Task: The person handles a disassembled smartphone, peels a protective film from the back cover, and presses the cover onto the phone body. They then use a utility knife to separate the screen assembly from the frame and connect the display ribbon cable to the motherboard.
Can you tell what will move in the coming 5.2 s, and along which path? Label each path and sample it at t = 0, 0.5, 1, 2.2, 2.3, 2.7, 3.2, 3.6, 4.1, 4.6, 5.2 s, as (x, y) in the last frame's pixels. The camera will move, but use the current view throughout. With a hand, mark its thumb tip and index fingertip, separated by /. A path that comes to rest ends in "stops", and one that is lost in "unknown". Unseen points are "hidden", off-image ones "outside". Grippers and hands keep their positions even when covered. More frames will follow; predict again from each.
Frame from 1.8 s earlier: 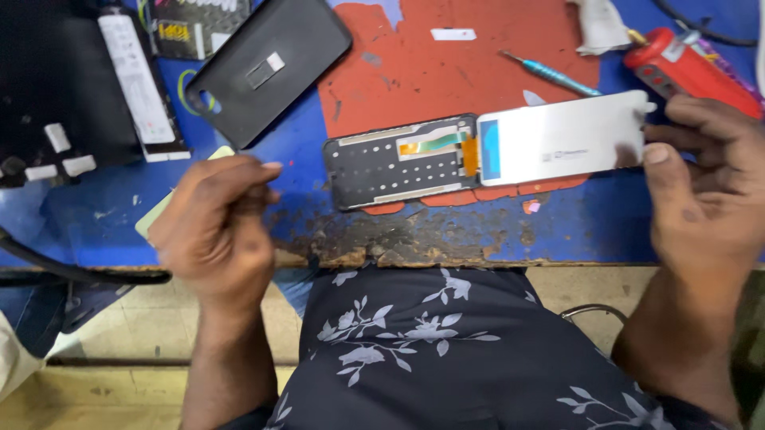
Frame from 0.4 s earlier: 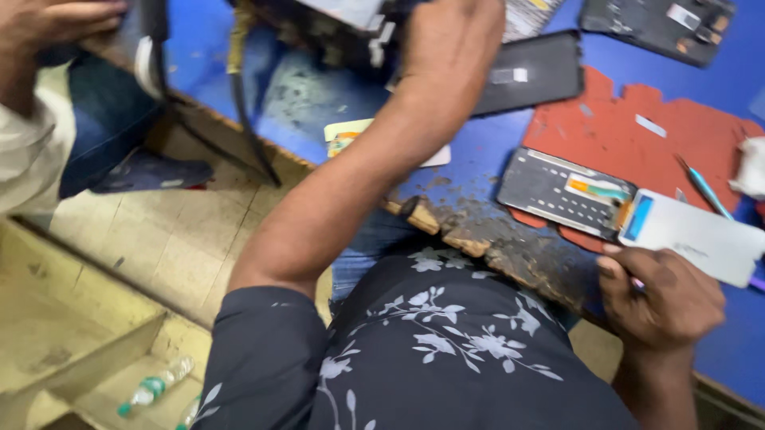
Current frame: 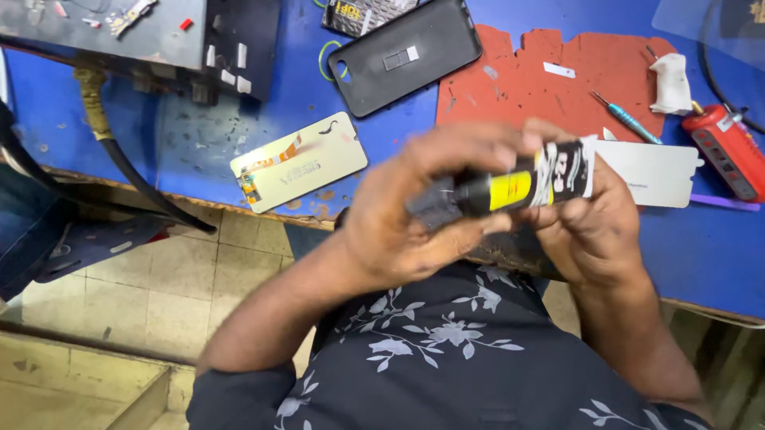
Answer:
black and white glue tube: (524, 179) (524, 227) (624, 185) (619, 199) (619, 204) (615, 209) (615, 212) (622, 211) (623, 201) (553, 211) (551, 207)
left hand: (494, 203)/(487, 144) (443, 217)/(435, 204) (439, 209)/(458, 198) (489, 166)/(497, 135) (488, 167)/(496, 137) (488, 169)/(496, 137) (486, 170)/(494, 138) (486, 171)/(495, 140) (479, 168)/(487, 136) (484, 224)/(491, 189) (476, 223)/(485, 190)
right hand: (574, 194)/(553, 149) (539, 240)/(543, 215) (625, 191)/(660, 189) (630, 212)/(631, 181) (649, 218)/(607, 196) (666, 219)/(610, 208) (653, 225)/(605, 219) (627, 214)/(646, 252) (634, 210)/(636, 209) (558, 218)/(587, 211) (555, 212)/(590, 204)

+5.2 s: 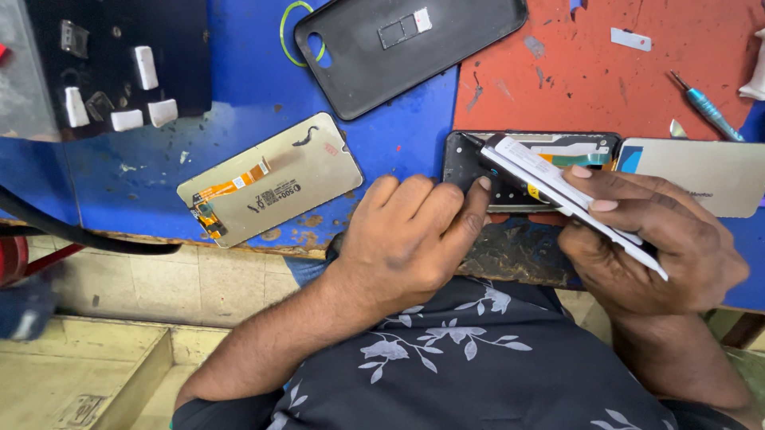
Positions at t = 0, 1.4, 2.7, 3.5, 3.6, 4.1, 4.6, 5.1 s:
black and white glue tube: (564, 198) (629, 195) (698, 199) (711, 202) (715, 202) (682, 188) (557, 187) (561, 187)
left hand: (469, 223)/(481, 181) (469, 218)/(487, 174) (470, 217)/(482, 177) (471, 218)/(482, 176) (469, 218)/(482, 176) (466, 221)/(473, 185) (440, 223)/(439, 203) (437, 223)/(440, 203)
right hand: (569, 203)/(617, 198) (654, 190)/(679, 201) (717, 203)/(743, 209) (741, 199)/(756, 205) (739, 200)/(756, 205) (668, 198)/(694, 188) (574, 184)/(599, 182) (581, 182)/(601, 181)

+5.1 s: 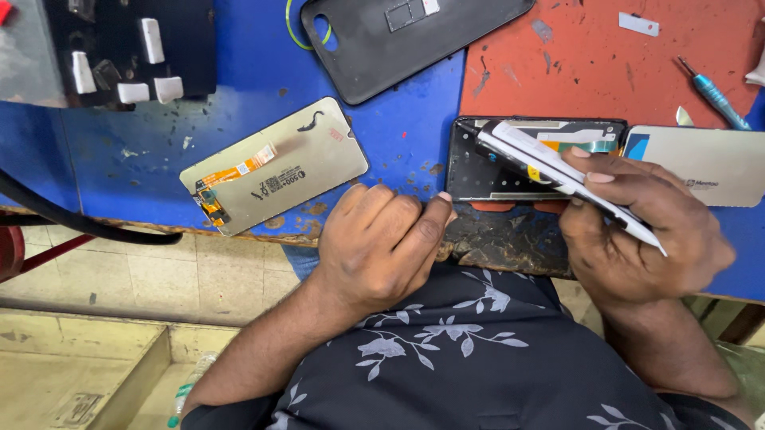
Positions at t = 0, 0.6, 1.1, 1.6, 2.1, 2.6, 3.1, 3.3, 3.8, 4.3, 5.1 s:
black and white glue tube: (564, 180) (565, 193) (563, 200) (562, 207) (560, 223) (556, 232) (552, 231) (552, 235) (555, 241) (560, 240) (571, 235)
left hand: (440, 217)/(444, 196) (437, 216)/(443, 195) (438, 216)/(442, 197) (439, 213)/(442, 196) (441, 213)/(441, 197) (451, 212)/(439, 201) (446, 204)/(432, 198) stops
right hand: (583, 176)/(604, 174) (581, 186)/(605, 186) (578, 193)/(602, 188) (557, 222)/(599, 197) (562, 223)/(596, 208) (554, 233)/(592, 217) (548, 237)/(588, 221) (545, 240)/(592, 223) (548, 249)/(584, 231) (543, 254)/(585, 229) (574, 231)/(606, 225)

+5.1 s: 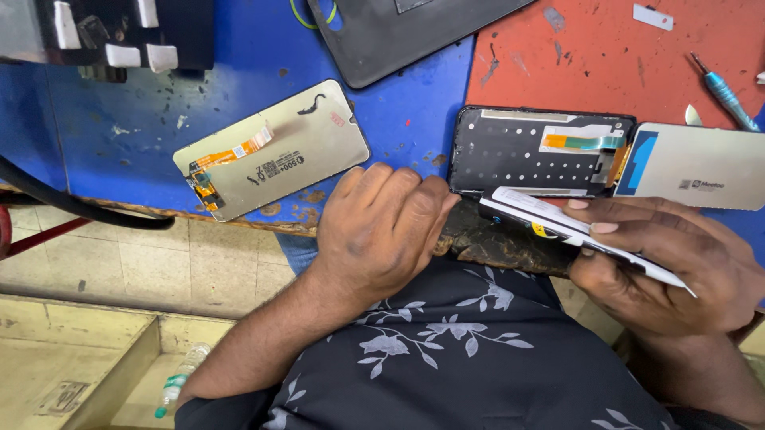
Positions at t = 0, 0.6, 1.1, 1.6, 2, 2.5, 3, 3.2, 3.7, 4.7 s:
black and white glue tube: (576, 233) (586, 227) (601, 219) (615, 214) (639, 213) (654, 222) (662, 214) (660, 213) (664, 213) (676, 213)
left hand: (452, 200)/(437, 189) (452, 200)/(438, 190) (446, 200)/(446, 182) (445, 213)/(478, 166) (430, 211)/(474, 166) (434, 212)/(476, 165) (432, 208)/(474, 163) stops
right hand: (580, 229)/(613, 223) (589, 228)/(614, 220) (603, 233)/(617, 213) (629, 220)/(632, 208) (645, 214)/(656, 203) (659, 225)/(660, 208) (663, 223)/(666, 195) (653, 228)/(657, 202) (667, 218)/(676, 203) (689, 219)/(701, 204)

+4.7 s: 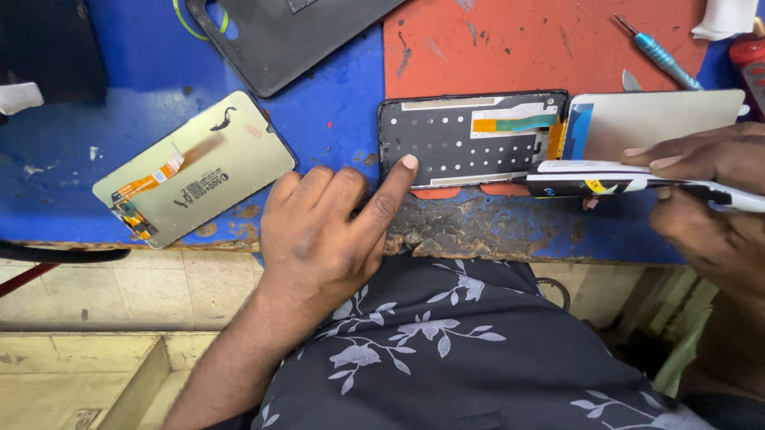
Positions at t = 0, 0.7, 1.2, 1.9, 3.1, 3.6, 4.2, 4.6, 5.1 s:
black and white glue tube: (639, 183) (668, 188) (713, 202) (760, 192) (668, 178) (669, 172) (659, 170) (658, 164) (660, 160)
Meetoo replacement phone screen with silver back: (651, 128) (651, 128) (651, 128) (702, 101) (420, 122) (419, 123) (418, 125) stops
left hand: (379, 207)/(412, 160) (374, 209)/(409, 161) (407, 210)/(432, 163) (620, 154)/(692, 29) (485, 192)/(441, 55) (486, 194)/(427, 48) (487, 195)/(426, 39) (488, 197)/(427, 49) (486, 197)/(437, 51)
right hand: (654, 187)/(662, 170) (676, 191)/(683, 174) (697, 197)/(715, 184) (699, 192)/(717, 183) (678, 170)/(705, 161) (683, 163)/(710, 150) (684, 156)/(712, 145) (684, 155)/(703, 143) (689, 148)/(703, 141)

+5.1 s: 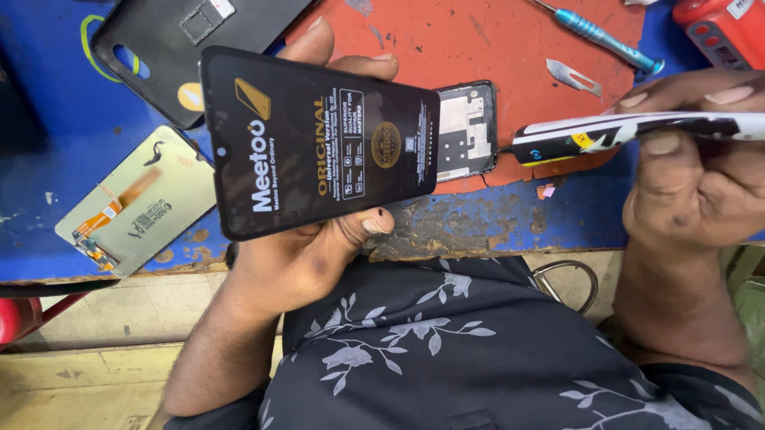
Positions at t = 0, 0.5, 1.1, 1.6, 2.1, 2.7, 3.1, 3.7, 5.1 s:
black and white glue tube: (633, 131) (634, 124) (632, 119) (633, 115) (635, 106) (635, 102) (639, 99) (640, 93) (646, 71)
right hand: (663, 114)/(680, 103) (668, 108)/(684, 98) (672, 110)/(683, 97) (672, 105)/(692, 90) (678, 102)/(693, 81) (679, 93)/(669, 92) (684, 90)/(659, 96) (688, 83)/(664, 85) (689, 71)/(670, 63)

